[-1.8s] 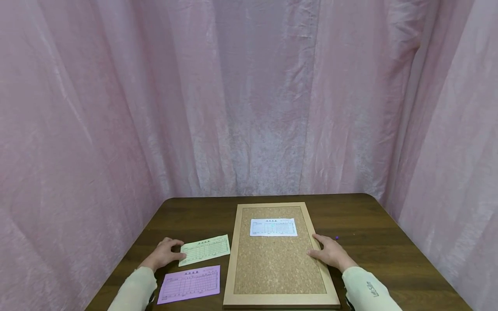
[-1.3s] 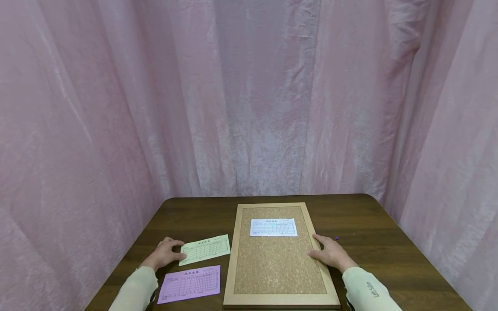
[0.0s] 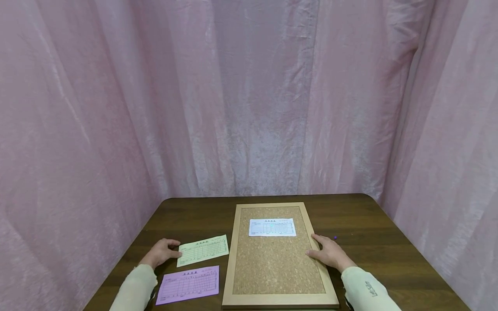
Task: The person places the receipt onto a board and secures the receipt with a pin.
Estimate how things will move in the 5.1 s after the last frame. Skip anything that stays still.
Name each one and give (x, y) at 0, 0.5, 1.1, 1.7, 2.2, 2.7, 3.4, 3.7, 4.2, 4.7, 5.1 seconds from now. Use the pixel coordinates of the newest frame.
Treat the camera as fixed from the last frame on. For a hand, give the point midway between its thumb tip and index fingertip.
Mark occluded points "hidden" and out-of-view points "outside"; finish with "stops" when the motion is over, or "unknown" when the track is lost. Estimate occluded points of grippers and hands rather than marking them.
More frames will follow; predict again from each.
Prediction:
light green paper receipt: (203, 251) (202, 250) (202, 249) (201, 247) (199, 245) (200, 239) (203, 227) (208, 222) (217, 221) (227, 219) hidden
left hand: (180, 248) (180, 249) (180, 250) (178, 251) (178, 244) (178, 235) (181, 226) (185, 223) (194, 221) (204, 219) unknown

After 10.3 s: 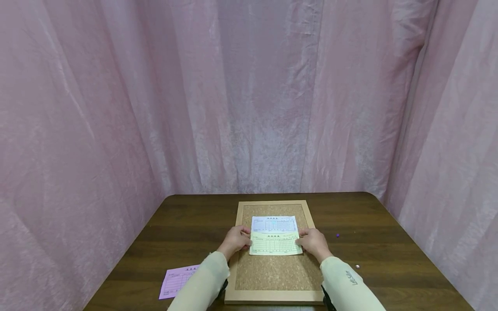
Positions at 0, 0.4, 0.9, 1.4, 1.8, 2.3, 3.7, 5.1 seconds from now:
right hand: (296, 238) (298, 240) (294, 236) (291, 240) (292, 243) (293, 245) (295, 244) (328, 219)

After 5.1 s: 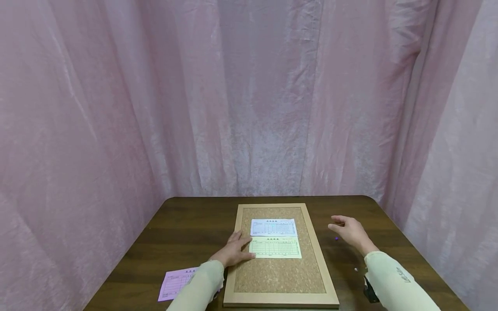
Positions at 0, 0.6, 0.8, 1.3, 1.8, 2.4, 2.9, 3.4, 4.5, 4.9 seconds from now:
right hand: (326, 221) (335, 227) (337, 229) (336, 232) (335, 235) stops

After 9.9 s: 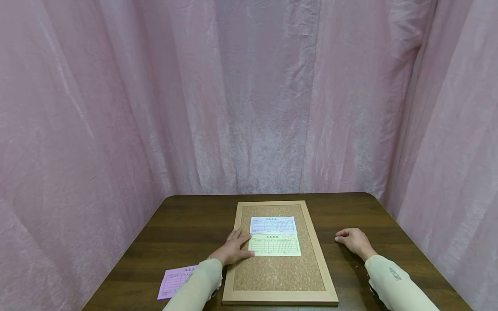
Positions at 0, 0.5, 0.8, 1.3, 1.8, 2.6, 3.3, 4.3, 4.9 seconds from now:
right hand: (333, 236) (334, 236) (334, 235) (334, 233) (336, 233) (331, 230) (318, 228) (296, 223) (284, 224)

